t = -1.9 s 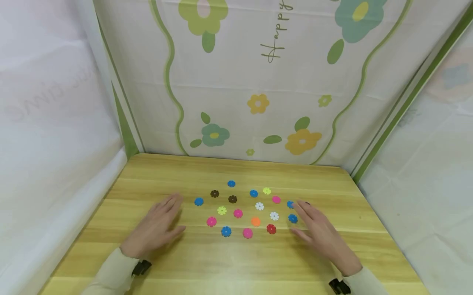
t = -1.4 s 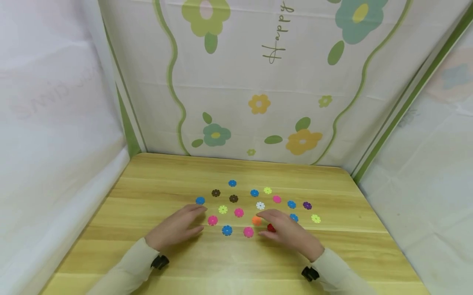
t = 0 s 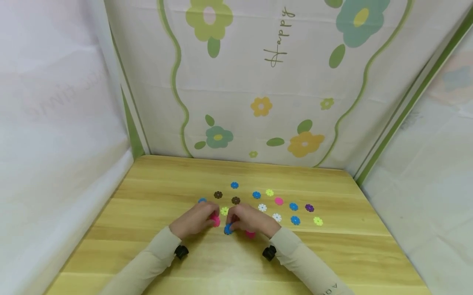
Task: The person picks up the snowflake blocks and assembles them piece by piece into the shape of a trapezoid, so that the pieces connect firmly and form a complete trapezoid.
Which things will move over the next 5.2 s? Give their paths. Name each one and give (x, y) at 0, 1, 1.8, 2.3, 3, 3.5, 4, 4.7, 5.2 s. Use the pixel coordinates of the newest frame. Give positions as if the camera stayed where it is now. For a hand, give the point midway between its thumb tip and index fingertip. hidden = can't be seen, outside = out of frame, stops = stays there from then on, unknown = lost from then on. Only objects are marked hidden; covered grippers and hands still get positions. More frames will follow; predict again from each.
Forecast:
pink snowflake block: (216, 221) (227, 222) (229, 225) (229, 227) (233, 229) (230, 236) (228, 232) (230, 230) (232, 230)
blue snowflake block: (228, 229) (237, 217) (237, 222) (237, 224) (238, 225) (237, 229) (236, 225) stops
pink snowflake block: (250, 234) (250, 234) (250, 234) (250, 234) (250, 234) (250, 234) (250, 234) (254, 231) (250, 216)
left hand: (217, 224) (226, 224) (228, 227) (229, 228) (233, 229) (238, 231) (236, 226) (233, 222) (234, 221)
right hand: (227, 231) (239, 220) (239, 225) (239, 226) (240, 226) (238, 232) (248, 233) (252, 230) (250, 215)

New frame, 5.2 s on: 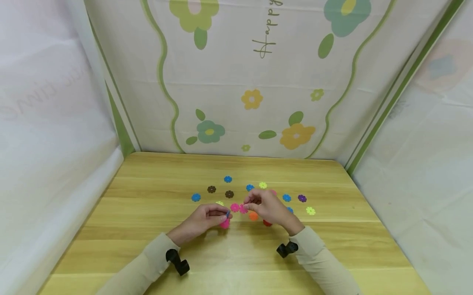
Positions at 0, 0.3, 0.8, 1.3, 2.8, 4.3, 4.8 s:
pink snowflake block: (225, 224) (226, 224) (227, 225) (226, 224) (213, 236) (217, 235) (220, 237)
blue snowflake block: (228, 216) (229, 215) (230, 217) (229, 218) (216, 228) (220, 226) (223, 229)
pink snowflake block: (243, 209) (237, 206) (233, 209) (232, 211) (219, 221) (224, 221) (228, 224)
yellow snowflake block: (220, 203) (220, 203) (220, 203) (220, 203) (220, 203) (227, 211) (230, 216)
left hand: (228, 215) (229, 216) (230, 218) (230, 218) (218, 223) (223, 221) (226, 223)
right hand: (244, 209) (237, 205) (233, 209) (232, 211) (218, 207) (227, 212) (230, 216)

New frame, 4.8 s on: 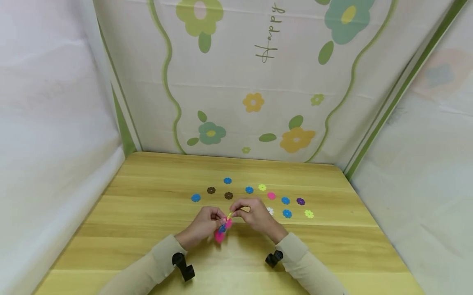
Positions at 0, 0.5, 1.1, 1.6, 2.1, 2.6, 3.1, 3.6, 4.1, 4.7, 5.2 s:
pink snowflake block: (220, 237) (225, 237) (224, 239) (215, 243) (214, 245) (213, 244) (215, 241) (218, 235) stops
blue snowflake block: (222, 229) (228, 229) (226, 231) (218, 234) (217, 237) (216, 236) (218, 233) (221, 228) stops
blue snowflake block: (196, 197) (196, 197) (196, 197) (196, 197) (196, 197) (199, 201) (222, 197) (233, 199) (232, 206) stops
left hand: (226, 223) (232, 222) (235, 216) (228, 222) (227, 225) (226, 224) (227, 219) (229, 214) (229, 215) (232, 213) (231, 211)
right hand: (230, 216) (235, 216) (232, 218) (221, 202) (194, 198) (196, 203) (222, 197) (234, 199) (233, 207) stops

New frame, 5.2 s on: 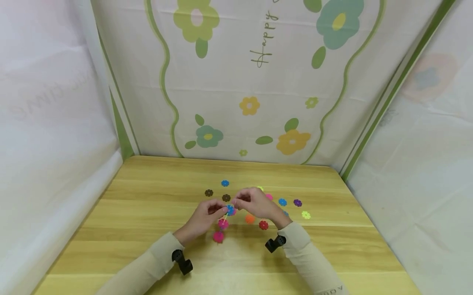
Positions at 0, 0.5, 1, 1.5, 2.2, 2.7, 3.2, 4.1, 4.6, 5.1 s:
pink snowflake block: (219, 237) (216, 240) (216, 241) (219, 241) (220, 242) (220, 245) (227, 247) (221, 240) stops
blue snowflake block: (221, 230) (218, 233) (219, 234) (222, 234) (223, 235) (223, 238) (228, 239) (224, 233) stops
pink snowflake block: (223, 224) (220, 226) (221, 227) (224, 227) (225, 228) (226, 232) (231, 233) (227, 227) stops
blue snowflake block: (230, 210) (226, 211) (227, 212) (230, 212) (231, 213) (234, 217) (237, 217) (232, 214) stops
pink snowflake block: hidden hidden (235, 209) (238, 201) (234, 204) (235, 210) (239, 209) (235, 205) stops
orange snowflake block: (250, 219) (250, 219) (250, 219) (250, 219) (250, 219) (250, 219) (250, 219) (250, 219) (250, 220) (248, 199)
left hand: (228, 211) (223, 212) (225, 214) (227, 213) (229, 214) (232, 217) (237, 208) stops
right hand: (232, 206) (229, 216) (233, 211) (238, 202) (235, 204) (236, 209) (239, 208) (248, 214) (249, 221) (249, 199)

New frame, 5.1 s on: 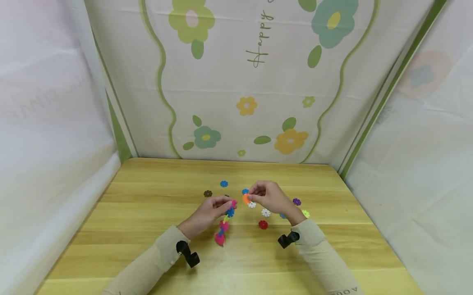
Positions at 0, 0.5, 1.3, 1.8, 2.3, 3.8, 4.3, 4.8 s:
orange snowflake block: (247, 198) (239, 195) (239, 202) (240, 200) (241, 202) (239, 206) stops
red snowflake block: (263, 225) (263, 225) (263, 225) (263, 225) (263, 225) (254, 201) (245, 198) (245, 198)
right hand: (248, 199) (240, 195) (238, 201) (239, 200) (246, 202) (256, 202) (248, 196) (247, 197)

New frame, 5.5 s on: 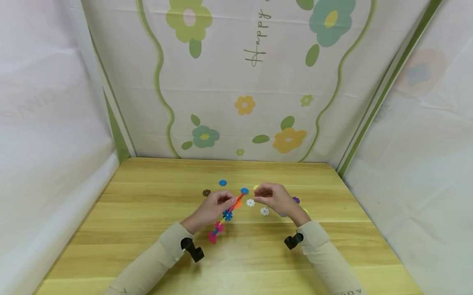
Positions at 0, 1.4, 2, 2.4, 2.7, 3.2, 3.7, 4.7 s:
pink snowflake block: (220, 227) (216, 225) (216, 226) (214, 227) (216, 231) (227, 222) (229, 229) (229, 231)
yellow snowflake block: (222, 220) (220, 220) (220, 221) (219, 223) (221, 226) (232, 218) (236, 228) (236, 231)
blue snowflake block: (228, 215) (225, 214) (225, 215) (224, 217) (226, 219) (238, 213) (243, 227) (243, 230)
pink snowflake block: (231, 208) hidden hidden hidden hidden (243, 209) (249, 226) (251, 231)
orange snowflake block: (237, 204) (236, 204) (236, 205) (235, 207) (237, 209) (248, 204) (256, 223) (257, 229)
red snowflake block: (239, 198) (238, 198) (238, 198) (237, 199) (239, 202) (253, 200) (262, 221) (264, 230)
white snowflake block: (265, 211) (252, 189) (243, 189) (242, 193) (242, 196) (258, 195) (270, 220) (271, 229)
left hand: (236, 203) (240, 199) (240, 200) (240, 201) (241, 203) (217, 218) (214, 236) (214, 236)
right hand: (253, 199) (252, 189) (245, 189) (242, 194) (244, 197) (261, 196) (273, 221) (255, 205)

